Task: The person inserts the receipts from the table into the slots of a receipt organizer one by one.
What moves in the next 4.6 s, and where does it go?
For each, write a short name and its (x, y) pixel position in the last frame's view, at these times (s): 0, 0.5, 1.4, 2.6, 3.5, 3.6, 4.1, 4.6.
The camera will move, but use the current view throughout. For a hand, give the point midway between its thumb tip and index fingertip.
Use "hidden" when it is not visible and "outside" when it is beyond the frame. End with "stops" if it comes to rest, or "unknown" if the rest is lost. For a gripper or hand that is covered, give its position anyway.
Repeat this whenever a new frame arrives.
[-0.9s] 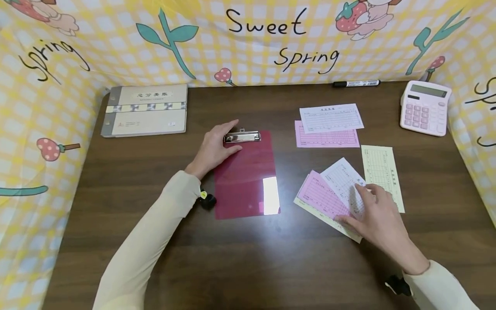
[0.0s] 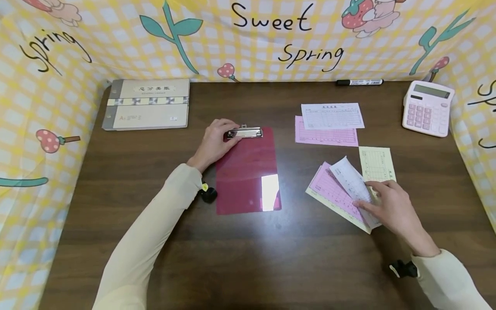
red clipboard with metal clip: (248, 170) (248, 170) (249, 169) (248, 169) (254, 168) (255, 169) (260, 169) (261, 169)
yellow receipt: (377, 171) (375, 169) (368, 161) (363, 150) (300, 157) (281, 161) (257, 162) (253, 155)
white receipt: (353, 184) (337, 184) (336, 195) stops
pink receipt: (335, 194) (344, 186) (383, 201) stops
yellow receipt: (335, 209) (336, 206) (356, 215) stops
right hand: (351, 195) (339, 194) (364, 177) (367, 168) (319, 148) (298, 145) (266, 147) (261, 144)

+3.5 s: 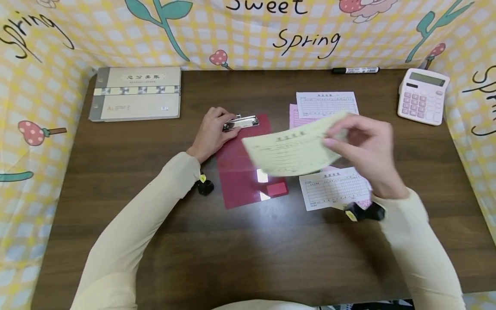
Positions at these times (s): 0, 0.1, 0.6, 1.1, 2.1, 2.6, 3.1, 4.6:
yellow receipt: (296, 148) (277, 153) (252, 154) (248, 146) (248, 138) stops
right hand: (316, 139) (294, 136) (262, 138) (256, 135) (254, 130) (254, 131) (254, 129) (349, 184)

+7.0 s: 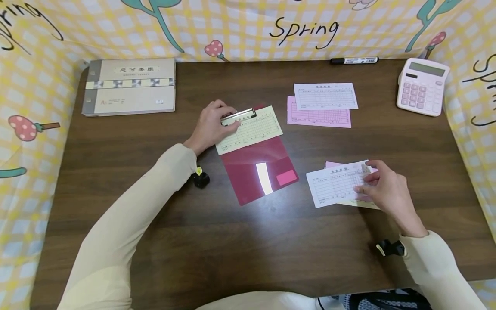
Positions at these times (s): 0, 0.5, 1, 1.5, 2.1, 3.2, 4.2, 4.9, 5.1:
white receipt: (340, 183) (346, 180) (346, 181) (346, 181) (339, 184) (281, 163) (249, 137) (246, 130) (246, 130)
right hand: (352, 177) (356, 177) (358, 174) (356, 172) (352, 182) (295, 146) (257, 125) stops

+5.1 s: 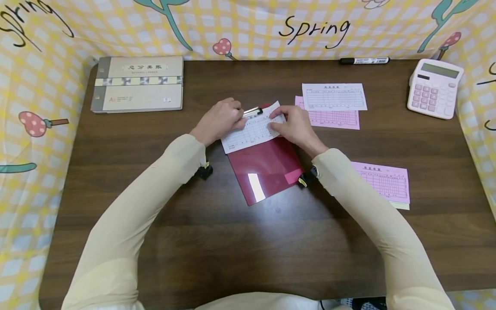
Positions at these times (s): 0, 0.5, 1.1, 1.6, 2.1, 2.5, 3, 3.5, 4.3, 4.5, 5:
pink receipt: (379, 182) (379, 182) (379, 182) (379, 182) (376, 185) (375, 185) (375, 185) (376, 186) (385, 174) (389, 169) (391, 176)
right hand: (262, 123) (260, 123) (267, 123) (342, 154) (385, 182) (387, 185) (389, 190) (391, 186) (393, 184) (398, 178) (410, 172)

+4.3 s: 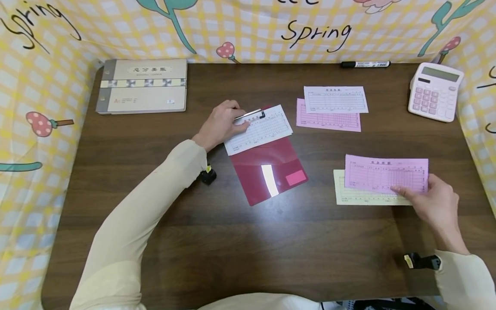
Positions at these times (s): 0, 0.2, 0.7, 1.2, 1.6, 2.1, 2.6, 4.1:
pink receipt: (386, 174) (390, 170) (392, 176) (388, 192) (384, 188) (379, 189) (378, 175) (262, 138)
right hand: (395, 185) (400, 180) (411, 174) (408, 176) (402, 180) (393, 183) (391, 172) (272, 130)

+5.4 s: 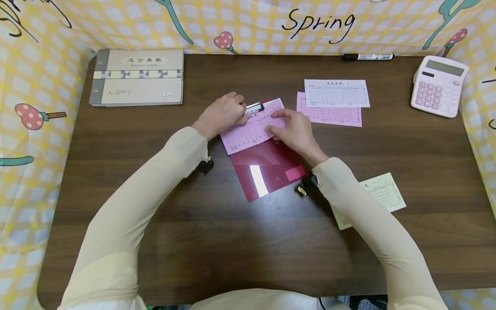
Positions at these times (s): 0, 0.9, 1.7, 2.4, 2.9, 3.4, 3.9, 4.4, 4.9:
yellow receipt: (370, 199) (370, 199) (370, 199) (364, 202) (366, 204) (373, 201) (369, 198) (364, 195) (358, 169)
right hand: (262, 123) (260, 122) (319, 141) (372, 181) (374, 191) (378, 194) (375, 195) (374, 192) (373, 166)

